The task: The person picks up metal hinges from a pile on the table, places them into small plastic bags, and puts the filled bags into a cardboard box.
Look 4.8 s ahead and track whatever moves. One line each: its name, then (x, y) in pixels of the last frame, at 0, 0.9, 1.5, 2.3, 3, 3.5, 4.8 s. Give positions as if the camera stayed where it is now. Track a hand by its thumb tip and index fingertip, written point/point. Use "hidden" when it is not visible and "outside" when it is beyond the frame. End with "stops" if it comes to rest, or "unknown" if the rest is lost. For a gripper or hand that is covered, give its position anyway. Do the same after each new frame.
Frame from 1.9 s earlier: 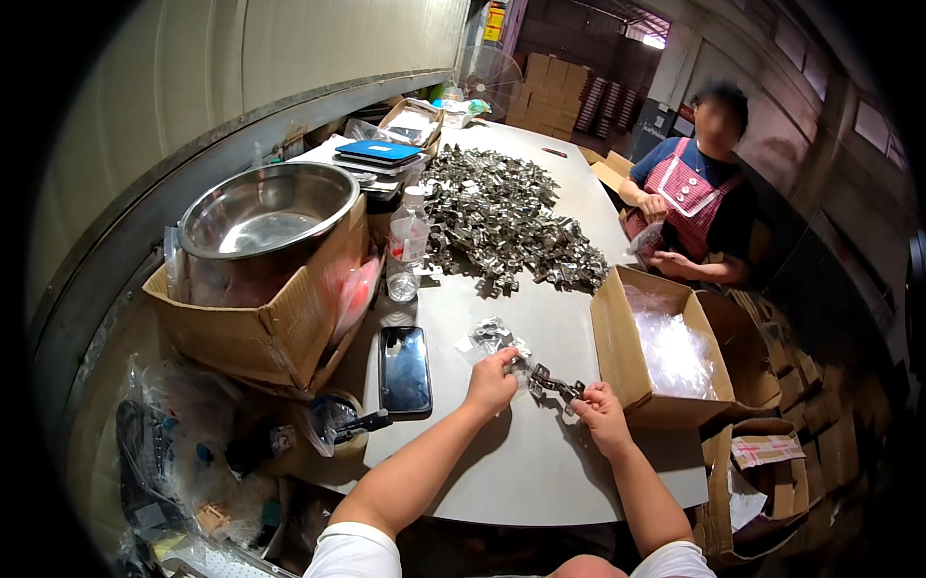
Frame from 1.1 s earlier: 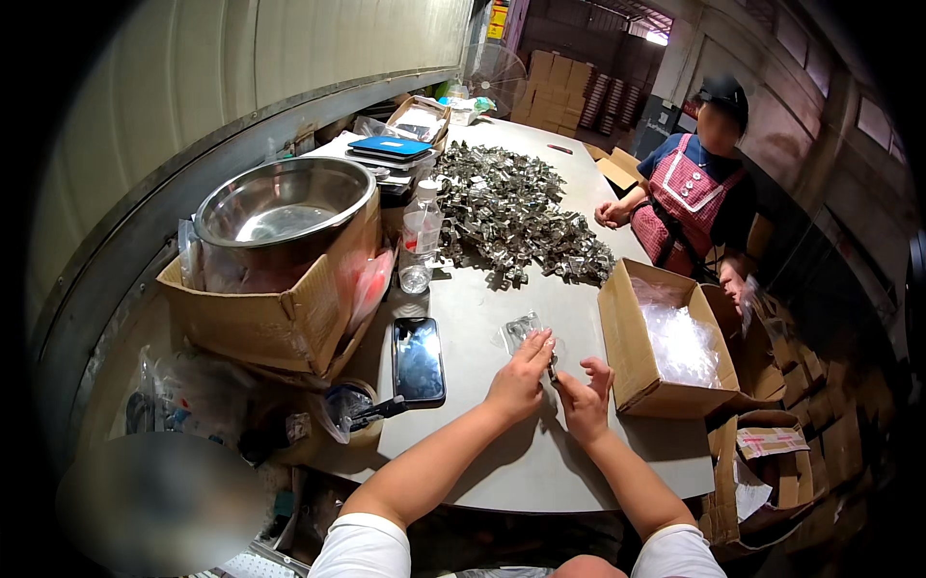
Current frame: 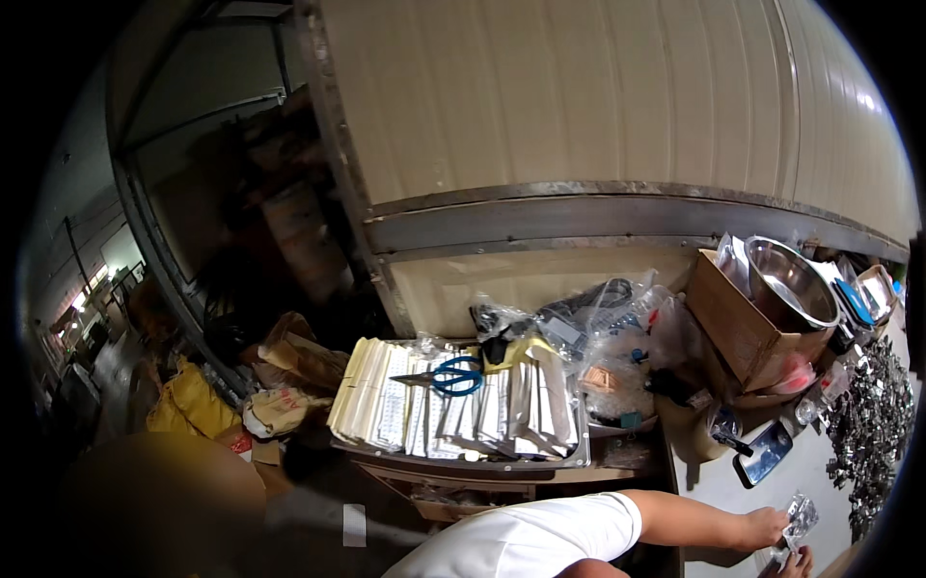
small clear plastic bag of hinges: (797, 520) outside outside outside outside hidden hidden
left hand: (770, 540)/(767, 539) outside/(764, 568) outside outside (682, 570)/(695, 553) (635, 567)/(659, 560) (675, 538)/(696, 529)
right hand: (777, 561)/(795, 551) outside outside outside unknown

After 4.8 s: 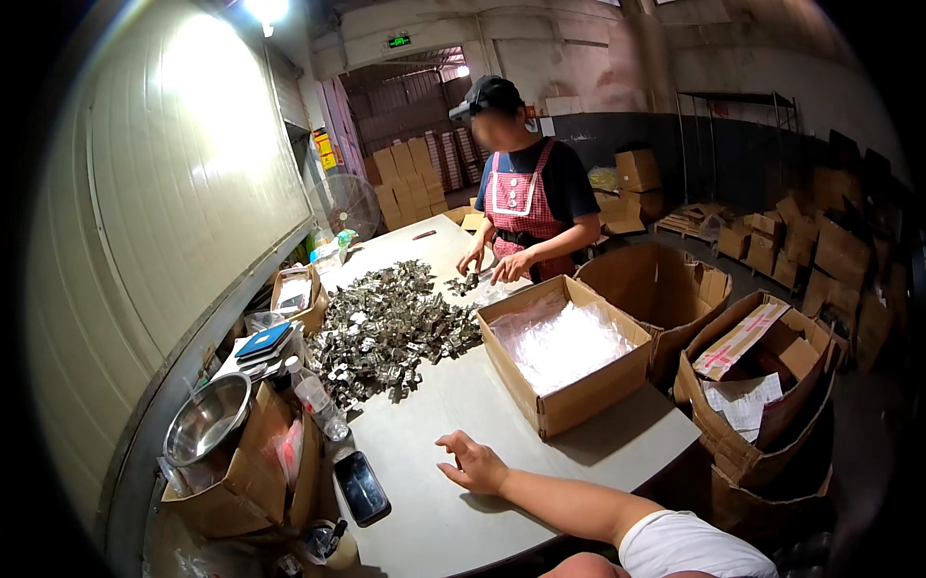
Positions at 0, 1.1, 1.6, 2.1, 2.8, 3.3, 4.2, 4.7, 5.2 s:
empty clear plastic bag: hidden hidden hidden hidden (516, 333) (506, 369) (517, 376) (512, 373) (477, 445)
crumpled clear plastic bag: hidden hidden hidden hidden hidden (525, 345) (590, 287) hidden hidden
left hand: (470, 538)/(460, 519) outside/(482, 573) (465, 463)/(467, 451) (461, 437)/(449, 423) (471, 439)/(460, 425) (496, 358)/(490, 357) (523, 368)/(517, 351) (518, 362)/(516, 350) (431, 434)/(430, 435)
right hand: (442, 465)/(440, 443) (447, 473)/(440, 455) (501, 371)/(499, 357) (566, 341)/(569, 338) (524, 331)/(525, 335) (523, 400)/(523, 399) (611, 310)/(610, 308) (539, 368)/(544, 352) (488, 428)/(499, 410)

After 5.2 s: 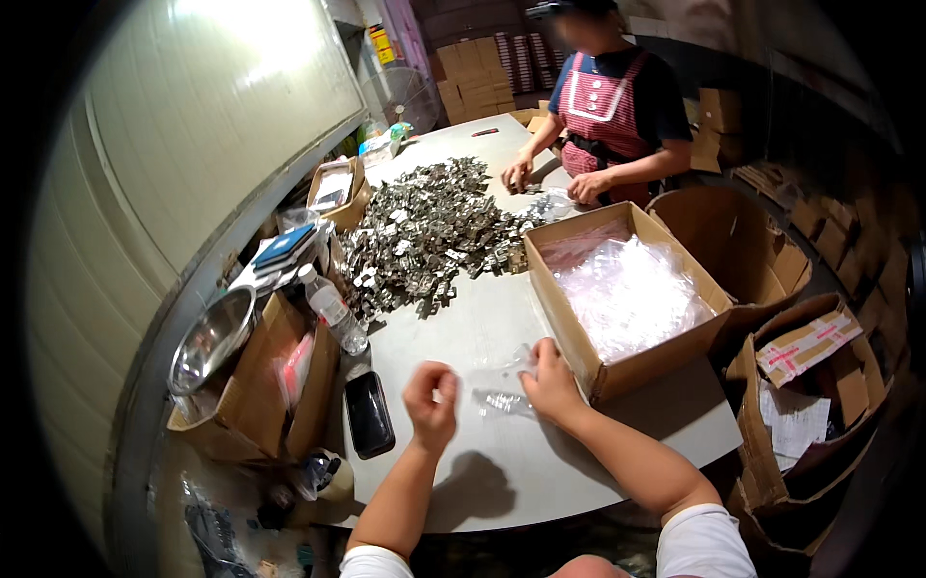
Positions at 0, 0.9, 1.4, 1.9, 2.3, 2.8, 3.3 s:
empty clear plastic bag: (503, 387) (481, 371) (481, 366) (493, 373) (482, 372) (470, 352) (455, 347)
left hand: (450, 375)/(450, 374) (513, 407)/(519, 392) (489, 381)/(500, 372) (503, 392)/(496, 396) (463, 376)/(458, 368) (462, 385)/(471, 381) (470, 376)/(479, 366)
right hand: (520, 371)/(537, 352) (523, 420)/(488, 373) (515, 402)/(500, 359) (531, 380)/(525, 365) (507, 417)/(505, 403) (483, 317)/(493, 314) (478, 288)/(491, 287)

